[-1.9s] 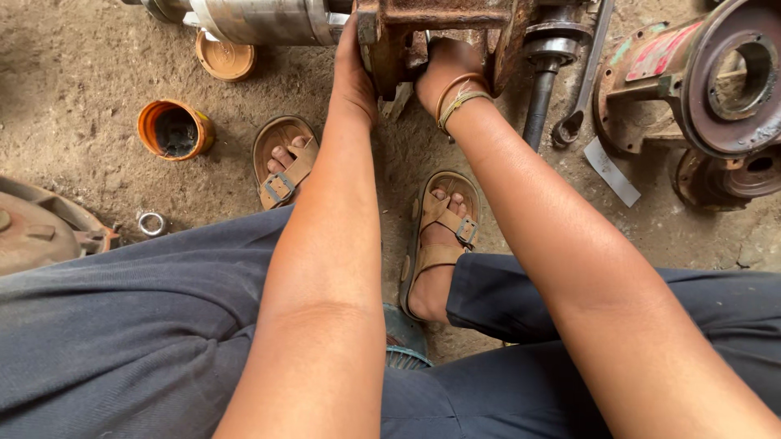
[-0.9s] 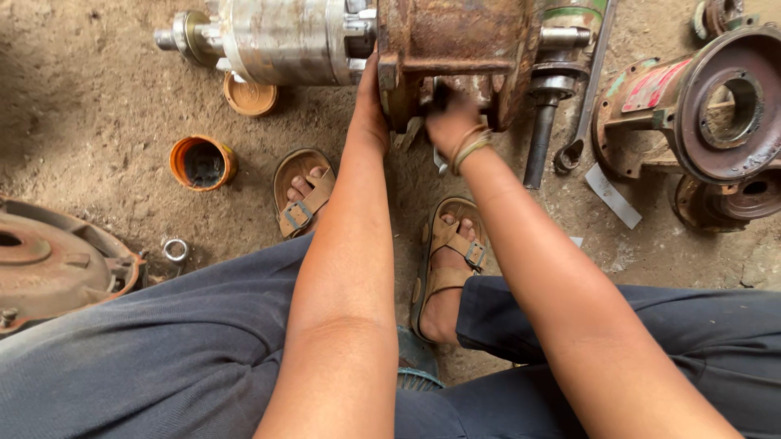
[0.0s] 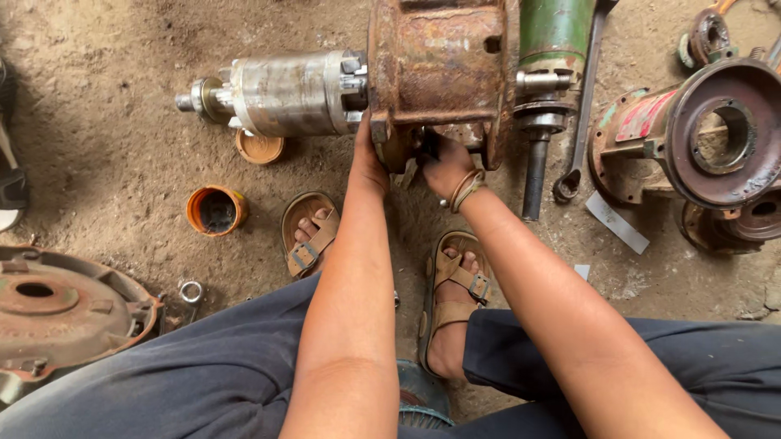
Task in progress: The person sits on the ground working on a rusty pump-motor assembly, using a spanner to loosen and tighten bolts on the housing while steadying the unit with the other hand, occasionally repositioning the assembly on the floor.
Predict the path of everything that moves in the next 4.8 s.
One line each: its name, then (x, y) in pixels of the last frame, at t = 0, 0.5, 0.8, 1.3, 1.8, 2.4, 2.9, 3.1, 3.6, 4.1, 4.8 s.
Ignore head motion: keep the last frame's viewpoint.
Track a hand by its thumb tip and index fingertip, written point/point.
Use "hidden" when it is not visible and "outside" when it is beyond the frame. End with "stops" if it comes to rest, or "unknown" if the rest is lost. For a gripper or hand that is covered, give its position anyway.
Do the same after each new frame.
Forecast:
rusty pump housing with silver rotor and shaft: (427, 76) (426, 73) (424, 73) (415, 88) (414, 84) (402, 76) (405, 80) (403, 81) (407, 83) (403, 84) (409, 88)
small silver ring spanner: (431, 163) (425, 169) (428, 166) (421, 159) (426, 165) (420, 148) (425, 148) (419, 162) (414, 159) (419, 157) (423, 160)
left hand: (366, 106)/(397, 107) (364, 106)/(397, 110) (361, 108)/(398, 109) (369, 110)/(402, 111) (357, 109)/(392, 104) (350, 104)/(382, 103) (352, 101)/(384, 102) (352, 105)/(386, 103) (352, 105)/(386, 102) (349, 108)/(383, 109) (353, 111)/(385, 109)
right hand: (421, 150)/(419, 131) (425, 155)/(431, 124) (423, 159)/(428, 127) (415, 148)/(420, 149) (415, 145)/(414, 121) (411, 147)/(421, 113) (411, 132)/(413, 134) (415, 145)/(415, 121) (411, 137)/(421, 118) (415, 162)/(422, 127) (417, 160)/(426, 127)

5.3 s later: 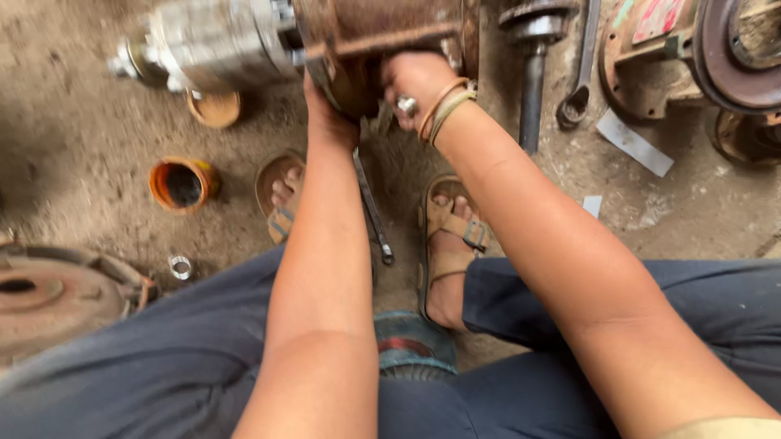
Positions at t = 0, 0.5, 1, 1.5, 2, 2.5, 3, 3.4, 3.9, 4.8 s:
rusty pump housing with silver rotor and shaft: (372, 19) (375, 17) (376, 27) (385, 32) (381, 24) (385, 21) (391, 26) (388, 18) outside (389, 4)
small silver ring spanner: (403, 98) (398, 99) (400, 86) (408, 88) (399, 94) (412, 87) (413, 102) (414, 95) (427, 107) (461, 50)
left hand: (312, 54)/(346, 48) (309, 53)/(348, 42) (312, 40)/(364, 37) (313, 44)/(349, 31) (314, 44)/(358, 34) (312, 48)/(348, 37) (315, 52)/(349, 41) (314, 48)/(356, 33) (327, 36)/(366, 24) outside
right hand: (386, 79)/(382, 90) (393, 103)/(395, 76) (394, 88)/(395, 63) (406, 99)/(401, 74) (394, 84)/(395, 92) (410, 102)/(403, 70) (398, 96)/(401, 103) (400, 91)/(398, 84) (411, 103)/(420, 90) (356, 4)/outside

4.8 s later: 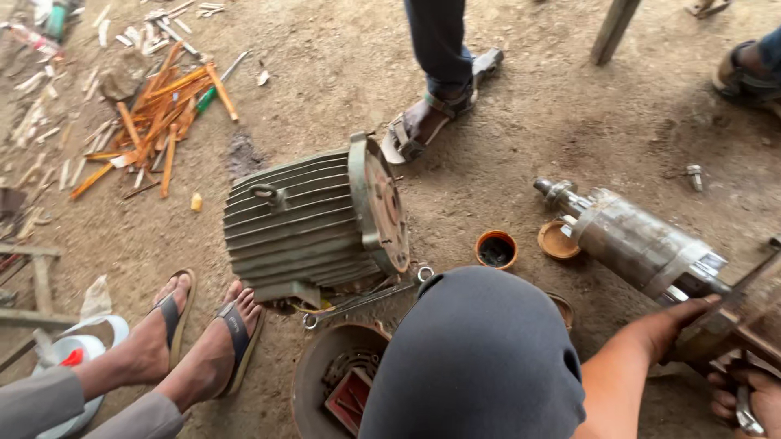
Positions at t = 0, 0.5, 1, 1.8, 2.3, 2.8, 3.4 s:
rusty pump housing with silver rotor and shaft: (747, 320) (752, 325) (728, 340) (728, 356) (723, 362) (727, 361) (732, 360)
small silver ring spanner: (744, 396) (699, 370) (688, 375) (699, 352) (691, 366) (680, 372) (694, 385)
left hand: (690, 251)/(735, 281) (661, 281)/(700, 309) (663, 278)/(698, 301) (662, 281)/(687, 296) (661, 280)/(690, 294) unknown
right hand: (689, 283)/(701, 282) (692, 350)/(683, 349) (697, 356)/(683, 357) (677, 374)/(699, 372) (673, 366)/(707, 358) (674, 361)/(683, 360) (687, 379)/(701, 353)

